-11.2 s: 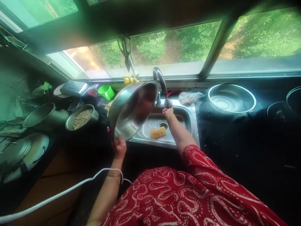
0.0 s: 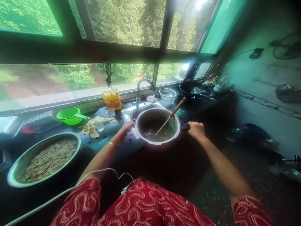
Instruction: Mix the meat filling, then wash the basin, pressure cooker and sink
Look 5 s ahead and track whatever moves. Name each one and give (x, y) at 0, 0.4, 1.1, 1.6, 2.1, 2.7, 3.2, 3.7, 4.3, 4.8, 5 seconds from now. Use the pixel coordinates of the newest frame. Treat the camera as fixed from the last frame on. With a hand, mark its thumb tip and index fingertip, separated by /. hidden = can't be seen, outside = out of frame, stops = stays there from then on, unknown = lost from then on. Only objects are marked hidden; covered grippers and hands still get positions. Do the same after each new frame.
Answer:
pressure cooker with black handle: (158, 128) (172, 120) (172, 111) (170, 108) (166, 107) (157, 104) (158, 99) (162, 99) (165, 101) (172, 103) (173, 103)
metal ladle with wooden handle: (170, 117) (170, 117) (170, 117) (170, 117) (170, 117) (148, 101) (150, 101) (143, 110) (142, 114) (166, 105) (166, 108)
yellow loofah sponge: hidden (149, 126) (149, 126) (150, 123) (130, 112) (122, 118) stops
left hand: (139, 122)/(137, 125) (154, 115)/(152, 117) (158, 110)/(157, 111) (153, 123)/(149, 121) (130, 115)/(129, 110) (147, 106)/(149, 105) (149, 105)/(149, 107) (140, 117)/(140, 118) (141, 120)/(140, 123) (165, 111)/(168, 106) (164, 114)/(167, 110)
right hand: (191, 127)/(187, 126) (200, 122)/(197, 121) (198, 103)/(195, 103) (195, 98)/(194, 101) (186, 93)/(185, 95) (170, 89)/(170, 92) (160, 87)/(163, 90) (160, 91)/(163, 92) (170, 86)/(173, 89) (191, 87)/(192, 92) (194, 88)/(194, 93)

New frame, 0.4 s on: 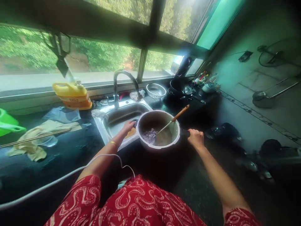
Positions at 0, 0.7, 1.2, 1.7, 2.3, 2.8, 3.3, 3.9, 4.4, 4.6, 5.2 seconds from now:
pressure cooker with black handle: (158, 131) (160, 117) (157, 114) (152, 111) (141, 108) (141, 103) (148, 104) (151, 106) (160, 108) stops
metal ladle with wooden handle: (171, 122) (171, 122) (171, 122) (171, 122) (130, 108) (134, 109) (121, 121) (118, 126) (152, 115) (152, 118) (142, 117)
yellow loofah sponge: (131, 132) (131, 132) (132, 128) (104, 117) (90, 125) stops
left hand: (136, 123)/(134, 126) (142, 114)/(140, 116) (135, 129)/(131, 125) (103, 121)/(102, 114) (129, 107)/(131, 106) (131, 106)/(131, 109) (117, 123)/(118, 125) (118, 129)/(117, 132) (151, 117)/(155, 111) (149, 120)/(154, 115) (146, 112)/(151, 110)
right hand: (191, 135)/(188, 133) (191, 110)/(187, 109) (188, 104)/(186, 107) (178, 97)/(177, 99) (159, 90)/(158, 94) (146, 86)/(149, 90) (146, 91)/(149, 93) (159, 86)/(162, 90) (186, 91)/(186, 97) (188, 91)/(187, 98) (181, 90)/(182, 96)

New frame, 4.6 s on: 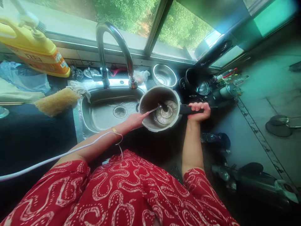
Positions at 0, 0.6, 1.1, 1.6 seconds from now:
pressure cooker with black handle: (160, 109) (156, 111) (154, 111) (143, 109)
metal ladle with wooden handle: (146, 114) (133, 110) (128, 122) (71, 135)
left hand: (140, 118)/(148, 112) (138, 108)/(146, 106) (129, 123)/(135, 118) (82, 131)/(85, 126)
right hand: (208, 102)/(202, 110) (200, 98)/(196, 106) (198, 100)/(194, 107) (188, 104)/(183, 109)

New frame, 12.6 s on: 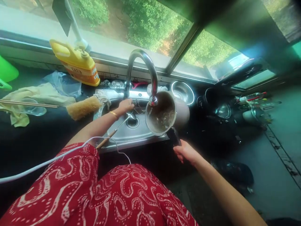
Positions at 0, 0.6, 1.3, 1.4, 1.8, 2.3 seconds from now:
pressure cooker with black handle: (165, 113) (170, 111) (153, 119) (149, 118) stops
left hand: (133, 105)/(133, 105) (117, 93)/(118, 89) (143, 111)/(144, 111) (143, 113)/(144, 113) (122, 95)/(120, 100) unknown
right hand: (173, 150)/(176, 146) (172, 145)/(174, 142) (154, 154)/(157, 150) (150, 155)/(153, 151) (147, 154)/(150, 151) (148, 153)/(151, 151)

